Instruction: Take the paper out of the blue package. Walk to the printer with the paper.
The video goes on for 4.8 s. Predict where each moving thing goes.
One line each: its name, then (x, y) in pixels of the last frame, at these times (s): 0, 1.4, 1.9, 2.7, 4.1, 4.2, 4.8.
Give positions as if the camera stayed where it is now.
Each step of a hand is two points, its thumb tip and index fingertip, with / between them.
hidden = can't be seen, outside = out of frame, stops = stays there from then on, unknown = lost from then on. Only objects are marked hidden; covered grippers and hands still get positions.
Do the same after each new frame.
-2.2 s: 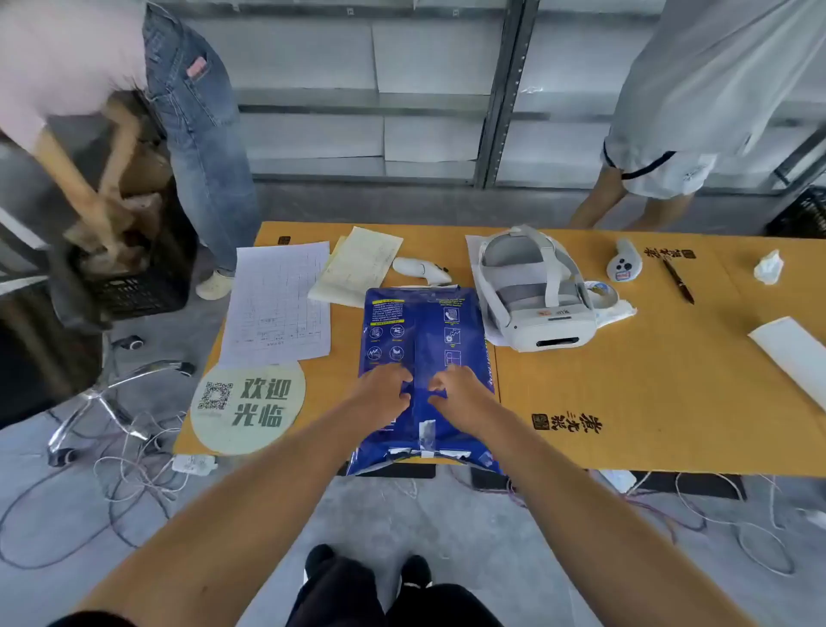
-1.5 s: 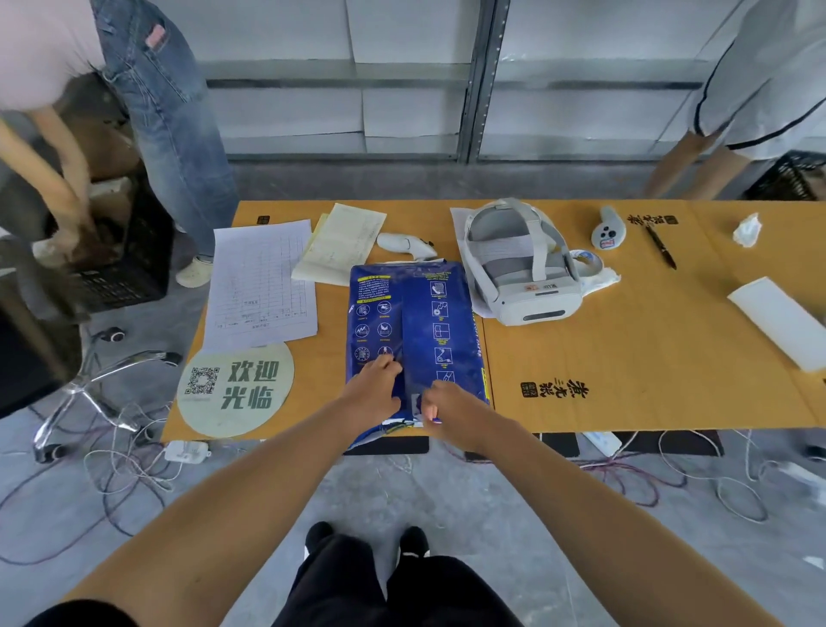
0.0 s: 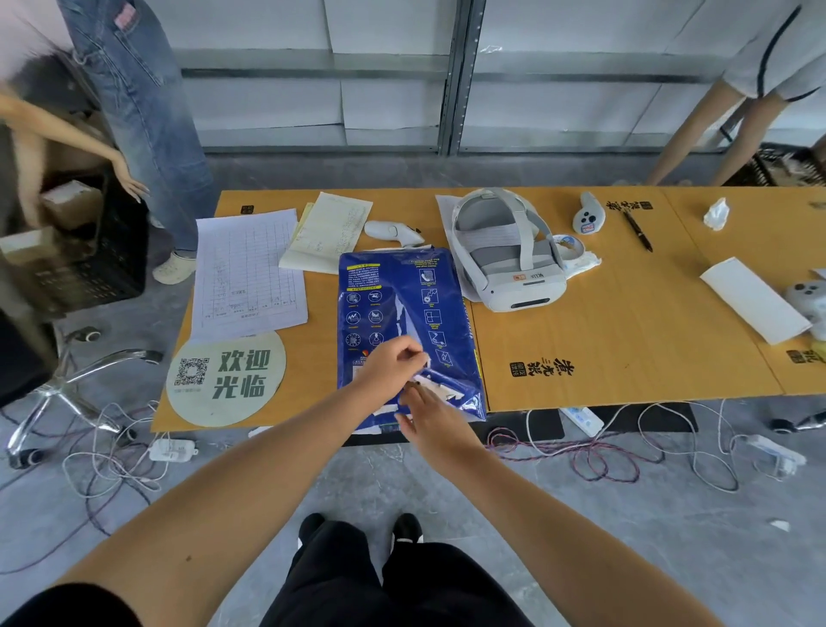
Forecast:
stack of white paper: hidden (404, 366) (409, 360) (411, 366) (407, 395) (408, 394) (393, 434)
left hand: (426, 355)/(426, 360) (345, 384)/(343, 384) (343, 401)/(338, 403) (360, 395)/(335, 394) (343, 395)/(350, 400) (344, 398)/(355, 401) (304, 434)/(303, 445)
right hand: (399, 409)/(403, 391) (456, 402)/(471, 373) (479, 383)/(483, 379) (473, 411)/(474, 395) (457, 403)/(450, 400) (458, 389)/(455, 399) (463, 454)/(455, 442)

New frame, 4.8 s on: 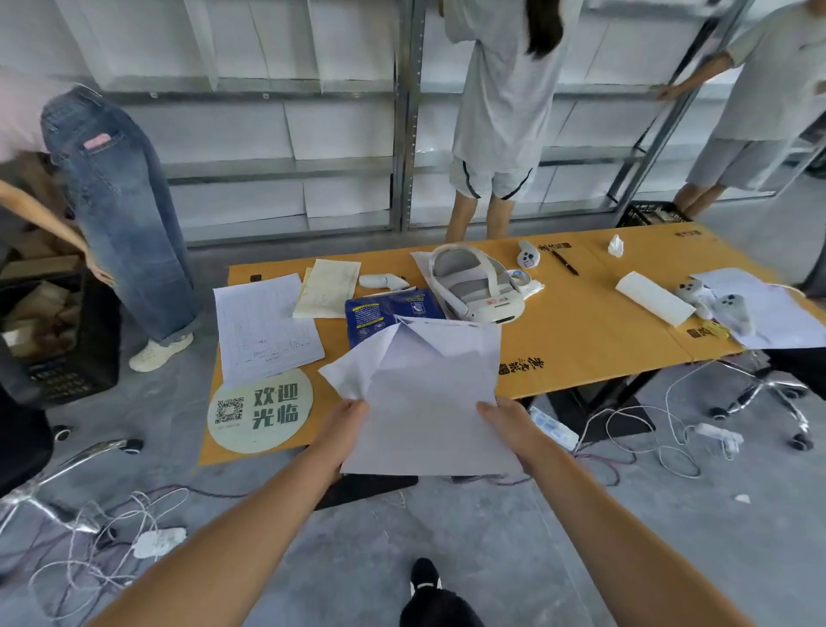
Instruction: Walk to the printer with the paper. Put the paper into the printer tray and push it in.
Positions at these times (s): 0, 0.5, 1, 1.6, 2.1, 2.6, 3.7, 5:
stack of white paper: (429, 401) (595, 411) hidden hidden hidden hidden hidden hidden
left hand: (363, 410)/(364, 418) (506, 342)/(511, 339) unknown
right hand: (482, 405)/(473, 403) (709, 451)/(698, 437) unknown

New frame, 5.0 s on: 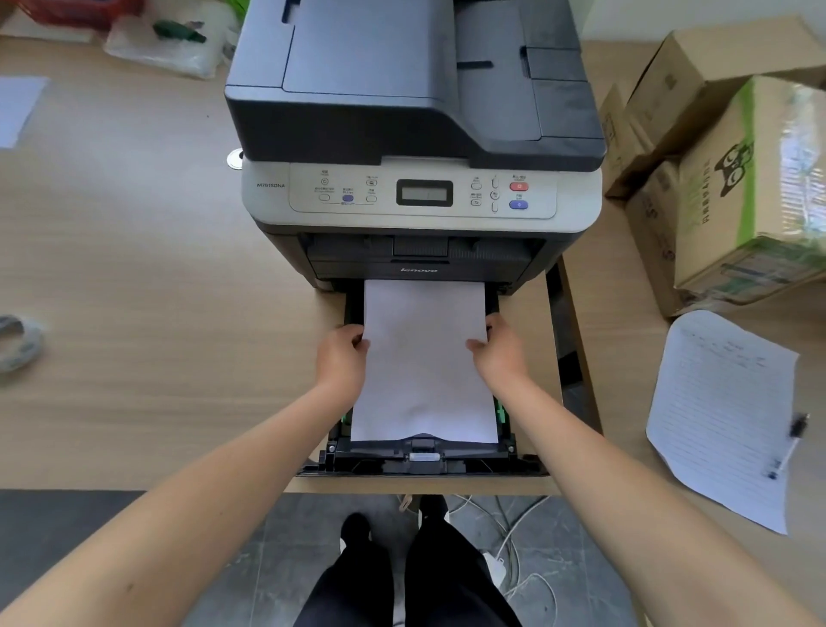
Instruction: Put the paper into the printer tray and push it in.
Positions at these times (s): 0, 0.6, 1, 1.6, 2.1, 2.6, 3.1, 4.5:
stack of white paper: (423, 358) (423, 355) (423, 356) (421, 357) (421, 357) (421, 357) (421, 357) (418, 287)
black printer paper tray: (423, 388) (423, 388) (423, 388) (423, 388) (423, 388) (423, 388) (421, 385) (419, 304)
left hand: (358, 344)/(359, 352) (405, 412)/(356, 332) (398, 432)/(361, 336) (330, 376)/(342, 376) (337, 395)/(348, 382) (333, 391)/(348, 380) (339, 479)/(357, 382) (351, 349)/(350, 323)
right hand: (474, 340)/(479, 326) (444, 413)/(487, 351) (447, 433)/(487, 345) (523, 385)/(511, 376) (508, 394)/(502, 384) (502, 402)/(500, 383) (493, 504)/(501, 392) (481, 337)/(479, 338)

